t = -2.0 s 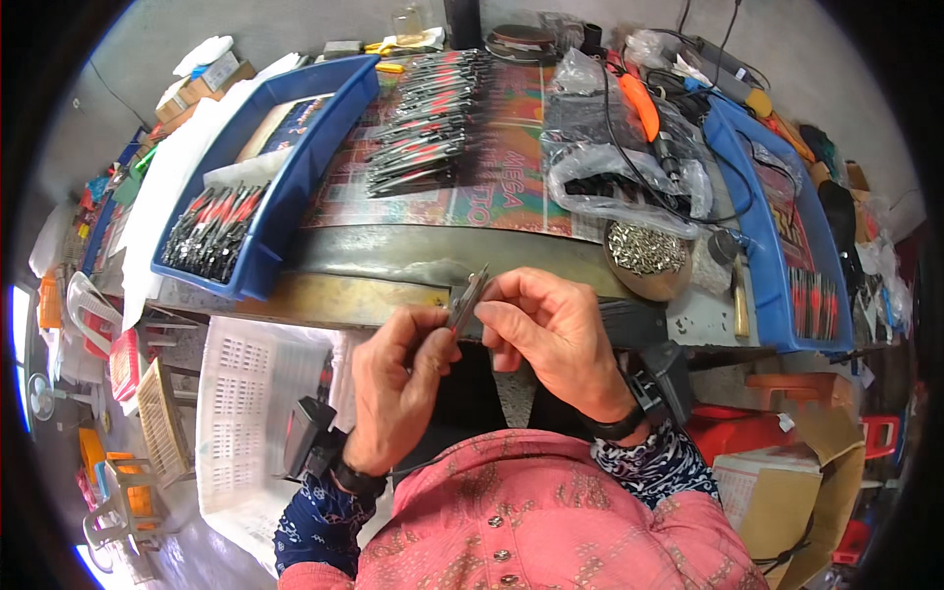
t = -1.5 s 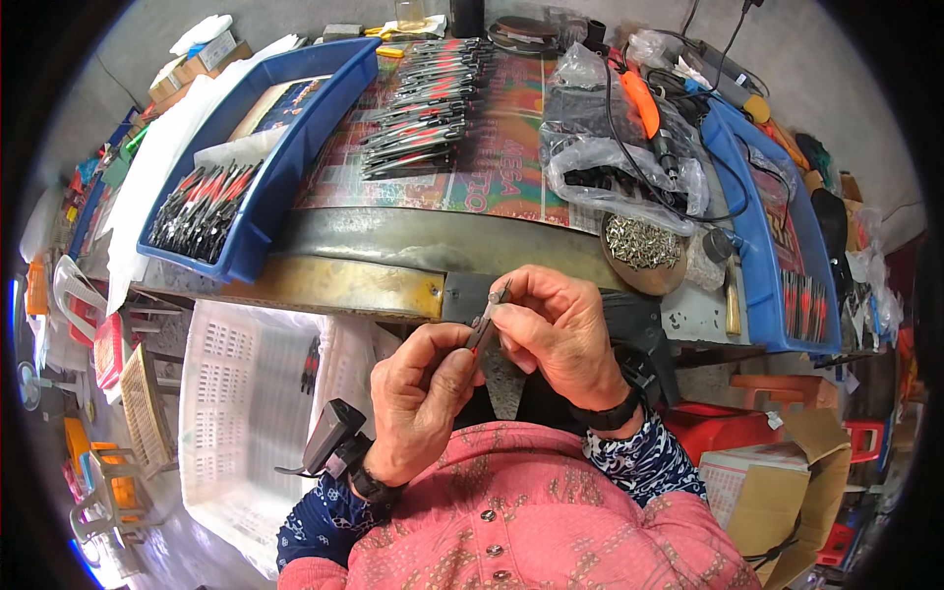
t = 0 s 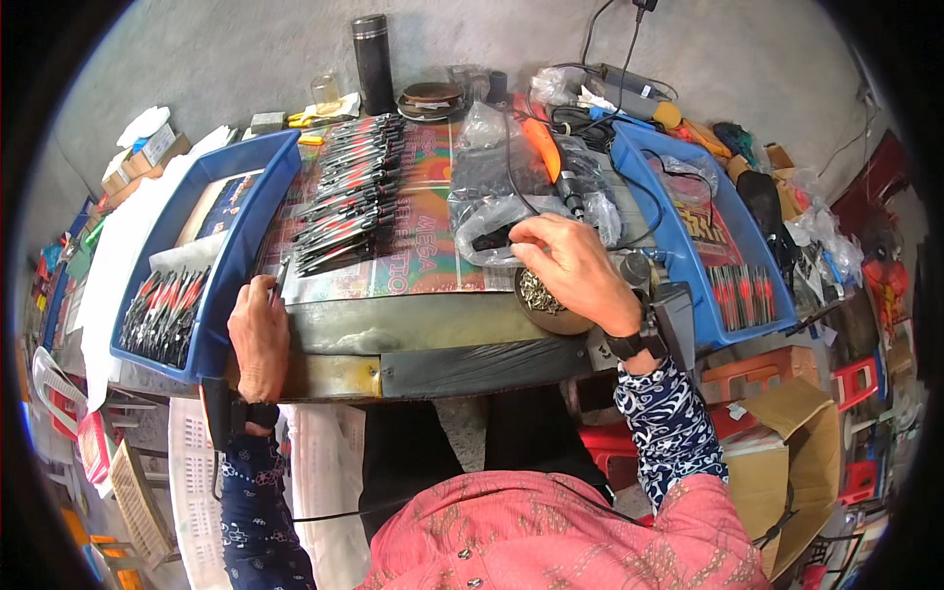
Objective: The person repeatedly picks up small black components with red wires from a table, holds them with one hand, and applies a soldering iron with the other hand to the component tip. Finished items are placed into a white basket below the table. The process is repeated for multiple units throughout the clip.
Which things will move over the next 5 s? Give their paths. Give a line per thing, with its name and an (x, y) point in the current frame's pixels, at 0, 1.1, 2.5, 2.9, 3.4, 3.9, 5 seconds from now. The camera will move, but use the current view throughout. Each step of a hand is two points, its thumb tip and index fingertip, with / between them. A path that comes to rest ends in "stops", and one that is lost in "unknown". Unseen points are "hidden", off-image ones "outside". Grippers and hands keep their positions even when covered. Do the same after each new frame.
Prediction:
orange and black corded power tool: (547, 156) (547, 156) (560, 128) (604, 124) (622, 229) (542, 344) (550, 320)
black and red drawing compass: hidden hidden hidden (368, 234) (367, 285) (418, 418) (262, 288)
left hand: (274, 298)/(272, 280) (341, 259)/(342, 248) (370, 237)/(365, 227) (363, 241)/(356, 227) (382, 300)/(372, 280) (421, 416)/(425, 400) (252, 305)/(248, 298)
right hand: (521, 245)/(524, 235) (489, 214)/(485, 194) (554, 130)/(569, 142) (594, 90)/(574, 97) (580, 230)/(569, 190) (524, 361)/(504, 280) (484, 350)/(501, 298)

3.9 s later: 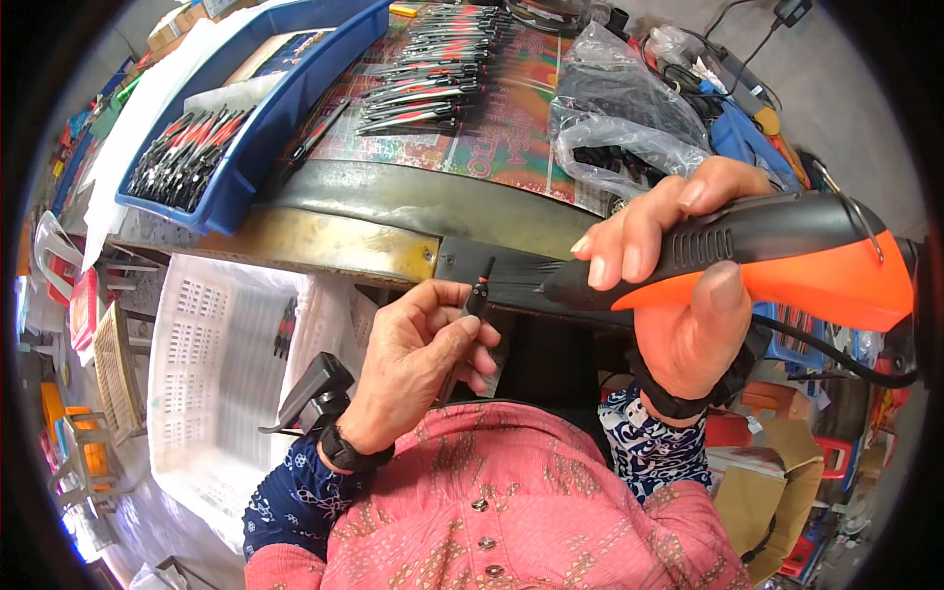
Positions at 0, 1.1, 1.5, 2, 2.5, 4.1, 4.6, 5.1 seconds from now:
orange and black corded power tool: (737, 265) (722, 249) (716, 249) (728, 251) (716, 270) (644, 258) (632, 226) (634, 251)
black and red drawing compass: (311, 142) (311, 142) (340, 87) (347, 85) stops
black and red drawing compass: (469, 322) (313, 138) (327, 114) (340, 101) (469, 321) (491, 312) stops
left hand: (476, 319)/(481, 303) (296, 154)/(293, 145) (312, 116)/(313, 116) (348, 108)/(339, 106) (470, 322)/(477, 317) (491, 312)/(494, 320) stops
right hand: (735, 276)/(687, 183) (658, 250)/(650, 206) (649, 249)/(650, 211) (666, 252)/(659, 211) (712, 301)/(653, 201) (585, 289)/(561, 200) (591, 242)/(538, 180) (653, 337)/(548, 180)

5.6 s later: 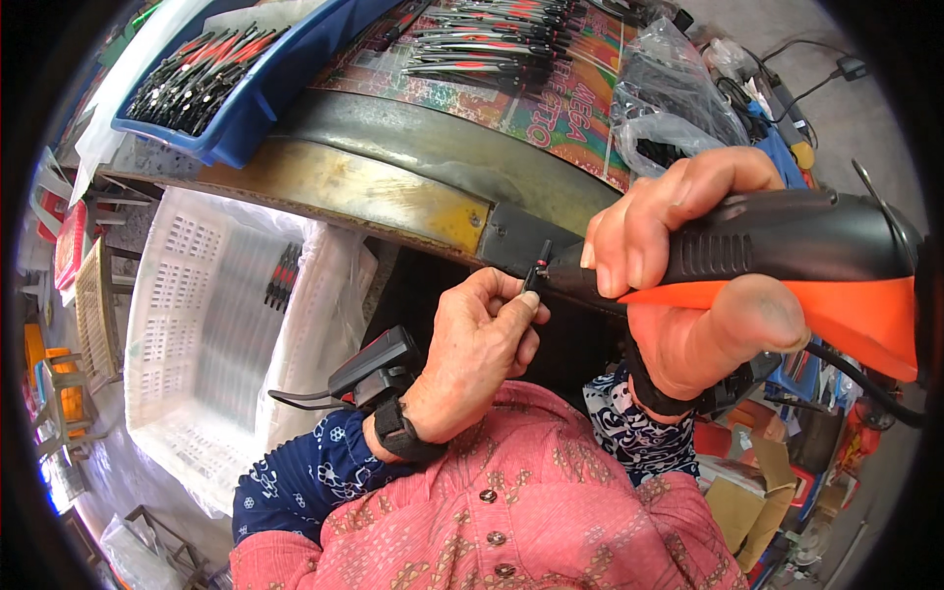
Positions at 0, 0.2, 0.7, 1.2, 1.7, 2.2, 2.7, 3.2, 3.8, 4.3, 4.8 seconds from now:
orange and black corded power tool: (752, 271) (754, 252) (747, 229) (772, 292) (826, 333) (809, 297) (803, 284) (808, 291) (805, 332) (794, 346) (778, 337)
black and red drawing compass: (528, 291) (528, 291) (526, 292) (522, 282) (357, 122) (344, 114) (333, 108) stops
black and red drawing compass: hidden hidden hidden hidden hidden hidden (487, 83) (486, 85) (515, 284) (519, 307) (528, 296)
left hand: (535, 294)/(535, 302) (535, 296)/(533, 305) (533, 295)/(530, 307) (532, 301)/(520, 292) (369, 124)/(361, 106) (397, 79)/(396, 61) (476, 84)/(473, 70) (476, 84)/(474, 68) (528, 302)/(517, 273) (528, 292)/(528, 295) (535, 295)/(534, 302)
right hand: (810, 349)/(662, 170) (785, 315)/(650, 168) (747, 353)/(644, 172) (780, 339)/(669, 185) (821, 360)/(753, 238) (776, 297)/(739, 228) (770, 274)/(735, 225) (776, 276)/(742, 223) (807, 351)/(746, 229) (796, 395)/(717, 227) (791, 393)/(702, 218)

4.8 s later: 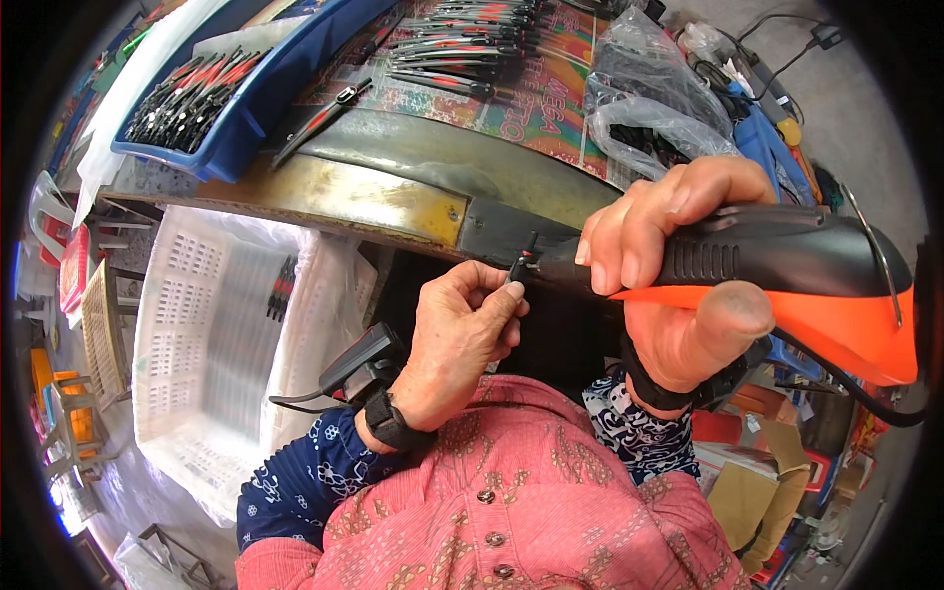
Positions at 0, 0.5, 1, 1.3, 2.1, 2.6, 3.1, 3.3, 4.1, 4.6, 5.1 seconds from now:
orange and black corded power tool: (749, 277) (741, 270) (734, 260) (736, 251) (722, 241) (709, 213) (698, 212) (692, 211) (671, 170) (731, 220) (798, 253)
black and red drawing compass: (512, 286) (512, 287) (515, 286) (516, 285) (516, 284) (516, 285) (517, 285) (515, 285) (516, 286) (515, 275) (359, 155)
left hand: (519, 285)/(519, 292) (520, 285)/(519, 295) (521, 283)/(519, 293) (521, 284)/(520, 293) (522, 286)/(520, 295) (521, 286)/(518, 295) (520, 285)/(517, 294) (519, 284)/(515, 294) (519, 286)/(517, 298) (520, 284)/(512, 287) (363, 157)/(355, 141)
right hand: (768, 327)/(657, 175) (762, 318)/(654, 174) (709, 291)/(635, 177) (715, 285)/(631, 169) (762, 323)/(612, 158) (761, 285)/(605, 139) (773, 290)/(607, 147) (746, 271)/(599, 147) (634, 174)/(587, 132) (683, 237)/(602, 139) (824, 301)/(701, 176)

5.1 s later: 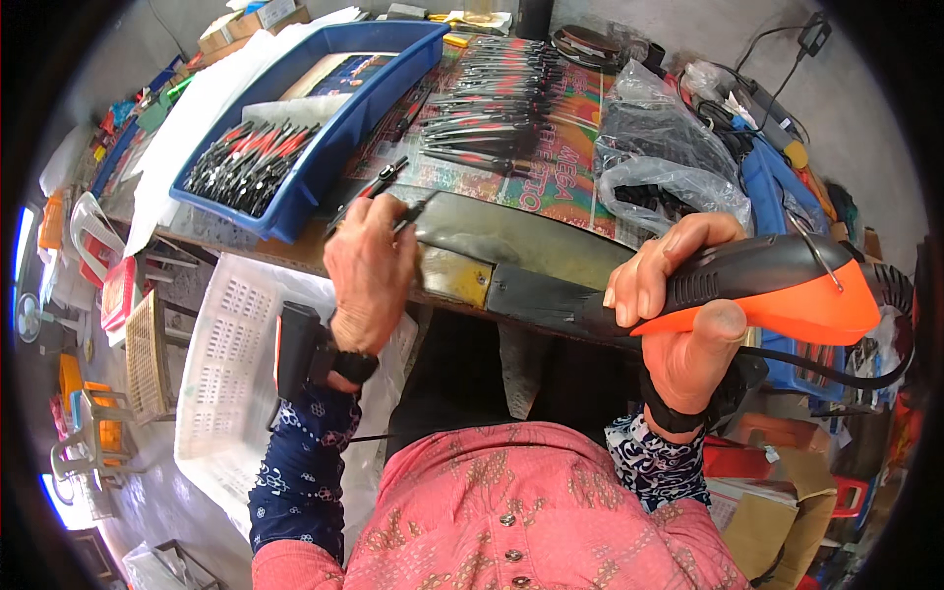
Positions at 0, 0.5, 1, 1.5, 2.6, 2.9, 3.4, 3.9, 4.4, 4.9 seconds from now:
orange and black corded power tool: (745, 292) (736, 270) (741, 266) (747, 301) (680, 300) (678, 293) (661, 289) (668, 280) (654, 292) (638, 275)
black and red drawing compass: (401, 223) (378, 199) stops
black and red drawing compass: (472, 159) (472, 159) (490, 163) (510, 195) (526, 336) stops
left hand: (405, 228)/(398, 215) (423, 177)/(429, 165) (486, 177)/(489, 161) (518, 205)/(518, 180) (533, 336)/(533, 339) stops
right hand: (753, 331)/(670, 238) (665, 291)/(675, 225) (720, 271)/(670, 234) (750, 325)/(683, 237) (676, 353)/(612, 230) (692, 354)/(615, 234) (627, 318)/(599, 234) (643, 309)/(598, 223) (657, 354)/(588, 220) (626, 324)/(582, 222)

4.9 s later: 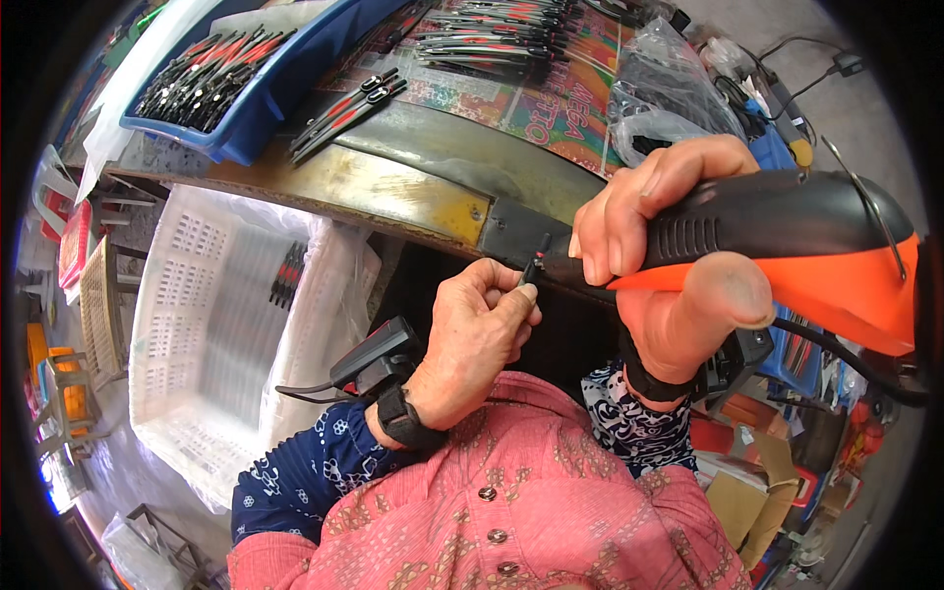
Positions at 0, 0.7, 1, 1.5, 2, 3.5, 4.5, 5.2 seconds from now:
orange and black corded power tool: (745, 248) (727, 212) (740, 213) (781, 292) (811, 290) (804, 297) (778, 306) (767, 292)
black and red drawing compass: (525, 282) (525, 283) (527, 283) (502, 283) (390, 106) (364, 126) stops
black and red drawing compass: hidden hidden hidden hidden (476, 64) (544, 56) (523, 283) (528, 284)
left hand: (534, 285)/(531, 292) (535, 286)/(531, 295) (536, 288)/(532, 297) (505, 282)/(496, 255) (374, 128)/(373, 114) (552, 67)/(553, 43) (530, 282)/(527, 286) (535, 285)/(531, 289)
right hand: (778, 321)/(645, 163) (679, 234)/(619, 152) (650, 237)/(619, 153) (827, 349)/(707, 183) (807, 319)/(723, 210) (812, 323)/(735, 220) (807, 377)/(703, 193) (778, 346)/(672, 197)

